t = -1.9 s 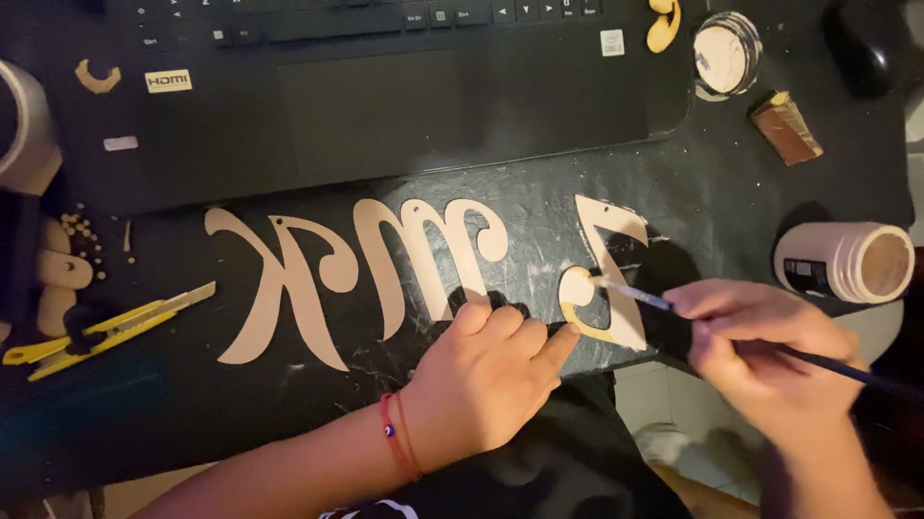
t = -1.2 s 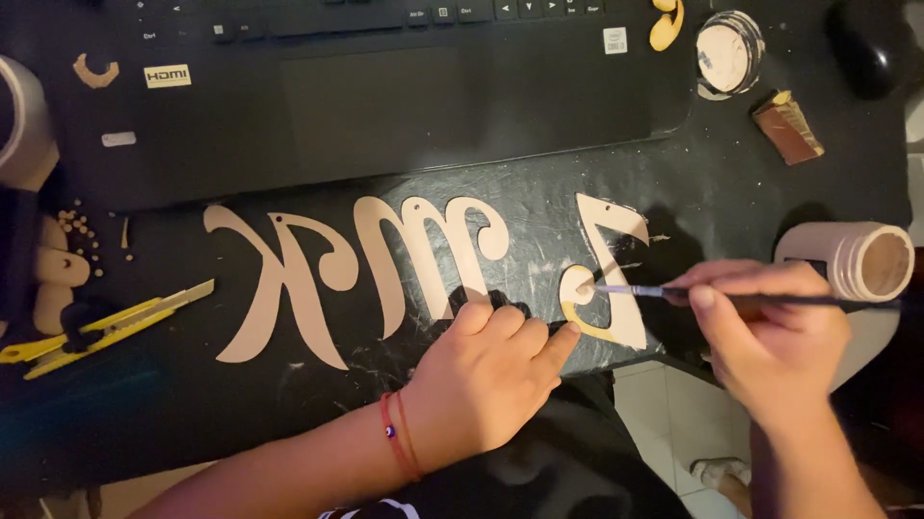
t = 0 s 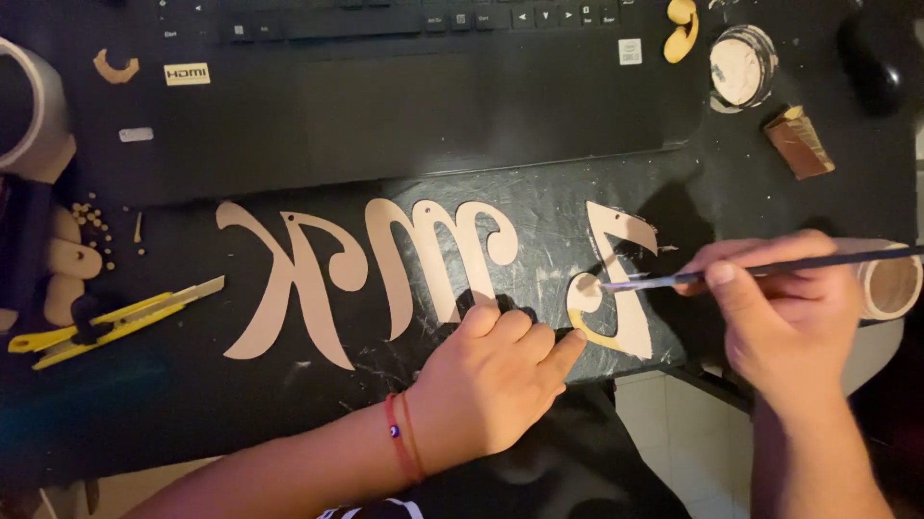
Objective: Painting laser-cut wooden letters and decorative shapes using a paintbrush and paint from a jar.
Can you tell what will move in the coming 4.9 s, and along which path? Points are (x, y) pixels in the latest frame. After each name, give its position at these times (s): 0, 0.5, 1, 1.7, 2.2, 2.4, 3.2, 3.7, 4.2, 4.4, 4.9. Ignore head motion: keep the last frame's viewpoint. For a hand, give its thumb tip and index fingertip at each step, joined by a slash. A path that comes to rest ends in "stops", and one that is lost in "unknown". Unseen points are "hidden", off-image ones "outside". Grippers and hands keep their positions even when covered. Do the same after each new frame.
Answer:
black-handled paintbrush: (758, 270) (745, 273) (759, 286) (746, 335) (772, 333) (765, 308) outside outside outside outside outside
left hand: (566, 369)/(576, 334) (564, 366)/(577, 331) (567, 368)/(577, 334) (569, 374)/(580, 336) (569, 379)/(580, 338) (569, 376)/(579, 337) (575, 387)/(590, 343) (569, 383)/(585, 344) (563, 372)/(579, 348) (563, 375)/(580, 351) (577, 379)/(586, 363)
right hand: (718, 265)/(732, 270) (692, 262)/(712, 271) (738, 267)/(749, 288) (703, 327)/(719, 326) (745, 316)/(765, 331) (714, 295)/(729, 308) outside outside outside outside outside

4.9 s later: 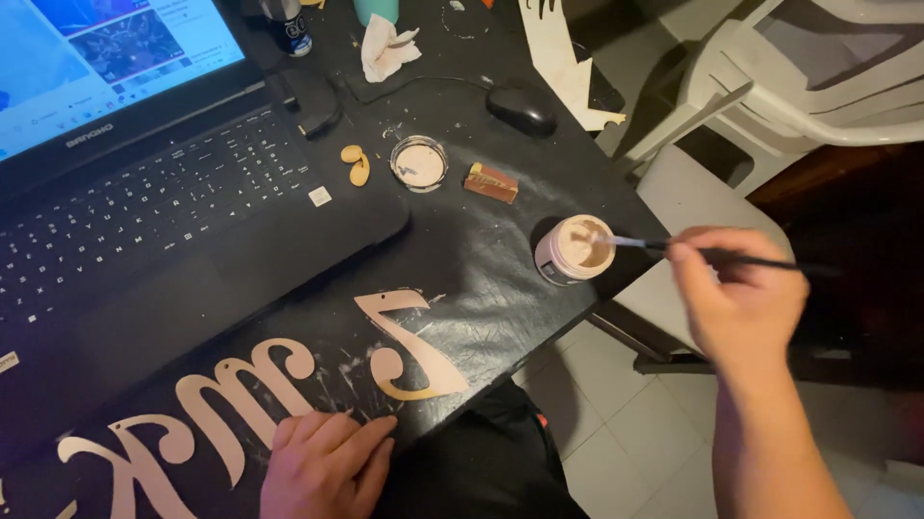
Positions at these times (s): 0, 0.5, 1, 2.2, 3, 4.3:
black-handled paintbrush: (707, 254) (668, 254) (668, 291) (480, 381) (484, 384) (497, 412)
left hand: (392, 442)/(393, 425) (390, 441)/(391, 425) (382, 442)/(382, 433) (337, 448)/(341, 457) (336, 449)/(339, 461) (344, 448)/(346, 458)
right hand: (679, 243)/(686, 248) (644, 250)/(646, 255) (683, 281)/(689, 293) (452, 379)/(462, 378) (450, 378)/(460, 380) (456, 405)/(471, 413)

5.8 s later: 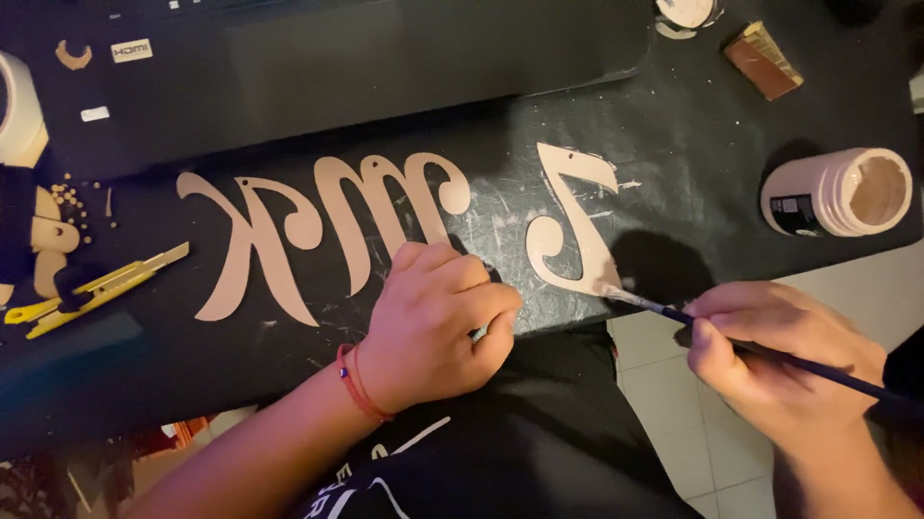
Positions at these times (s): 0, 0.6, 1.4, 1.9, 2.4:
right hand: (684, 318)/(708, 334) (671, 318)/(688, 334) (686, 325)/(706, 338) (701, 328)/(725, 344) (691, 343)/(719, 345)

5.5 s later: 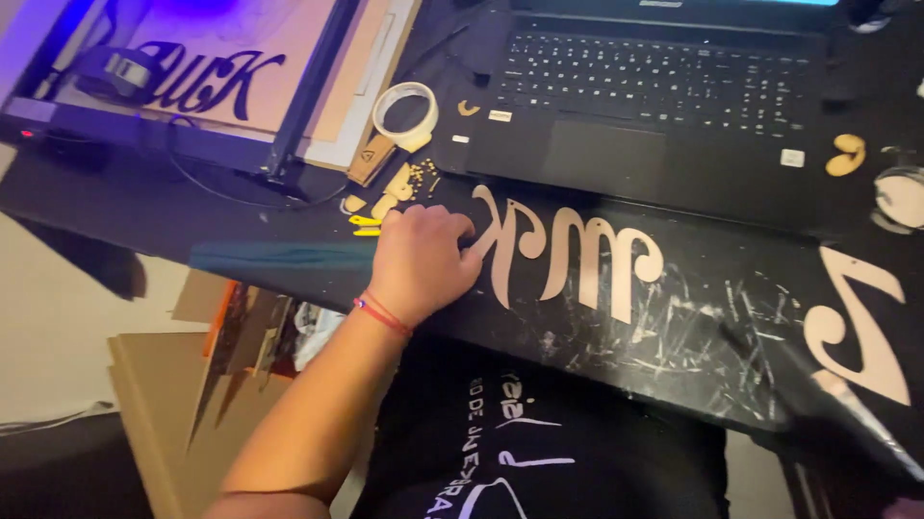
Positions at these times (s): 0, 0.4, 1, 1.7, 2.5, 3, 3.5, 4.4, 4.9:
black-handled paintbrush: hidden outside outside outside outside outside outside outside (886, 299)
wooden letter K: (502, 242) (536, 247) (638, 276) stops
wooden letter M: (599, 262) (624, 271) (746, 306) stops
left hand: (466, 251)/(466, 237) (508, 255)/(504, 251) (605, 294)/(620, 272) (510, 309)/(509, 301) (523, 314)/(522, 310) (522, 313)/(523, 310) (487, 327)/(487, 332) (521, 309)/(523, 309) (572, 324)/(568, 281)

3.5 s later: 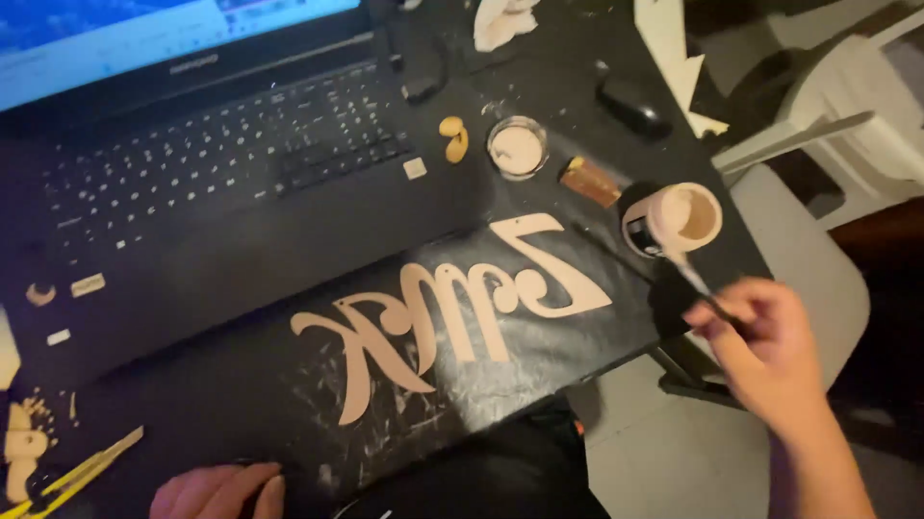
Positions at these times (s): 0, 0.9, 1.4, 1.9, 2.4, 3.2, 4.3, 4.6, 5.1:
black-handled paintbrush: (712, 303) (539, 162) (536, 258) (533, 365) (440, 322) (380, 273) outside outside (590, 458)
wooden letter K: (358, 353) (358, 353) (358, 353) (355, 359) (350, 376) (369, 385) outside outside (394, 480)
left hand: (276, 482)/(283, 483) (270, 476)/(272, 475) (319, 468)/(286, 428) (318, 429)/(299, 431) (300, 449)/(291, 449) (274, 477)/(257, 507) outside outside outside
right hand: (716, 322)/(728, 307) (563, 191)/(555, 168) (626, 307)/(621, 276) (500, 398)/(507, 371) (424, 366)/(415, 370) (373, 372)/(391, 359) outside/(529, 505) outside outside/(479, 506)

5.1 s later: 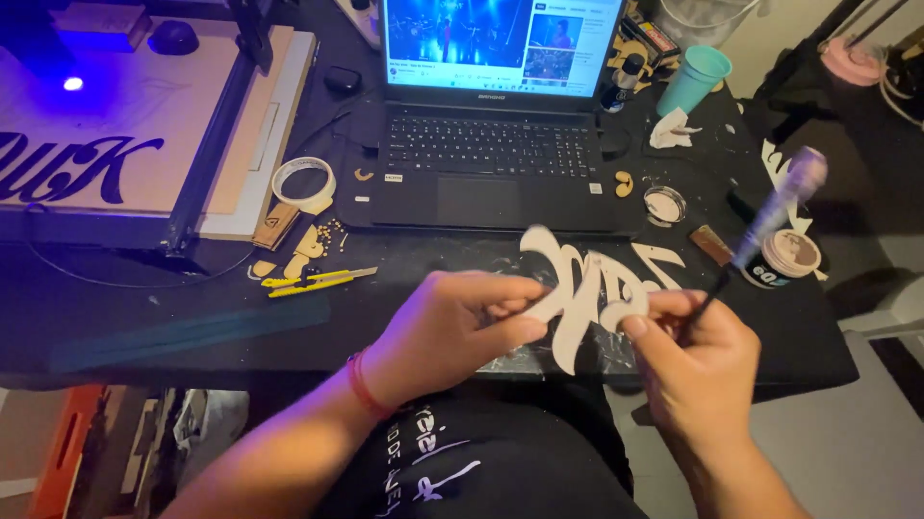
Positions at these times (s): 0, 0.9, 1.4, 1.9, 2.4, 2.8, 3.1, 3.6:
black-handled paintbrush: (736, 262) (678, 206) (618, 237) (672, 226) (843, 257) outside outside (848, 234)
wooden letter K: (580, 298) (570, 264) (556, 262) (546, 257) (533, 269) (474, 292) (459, 300) (474, 284)
open jar of pale pink paint: (780, 259) (780, 259) (780, 259) (780, 259) (780, 259) (780, 259) (780, 259) (774, 278)
left hand: (538, 331)/(499, 326) (515, 288)/(530, 302) (513, 294)/(522, 298) (507, 295)/(506, 305) (497, 307)/(499, 315) (454, 326)/(453, 295) (437, 340)/(433, 296) (445, 312)/(443, 290)
right hand: (629, 320)/(644, 308) (611, 265)/(618, 255) (562, 281)/(589, 262) (619, 277)/(637, 235) (728, 336)/(741, 311) outside (842, 276)/(912, 259) (772, 272)/(829, 252)

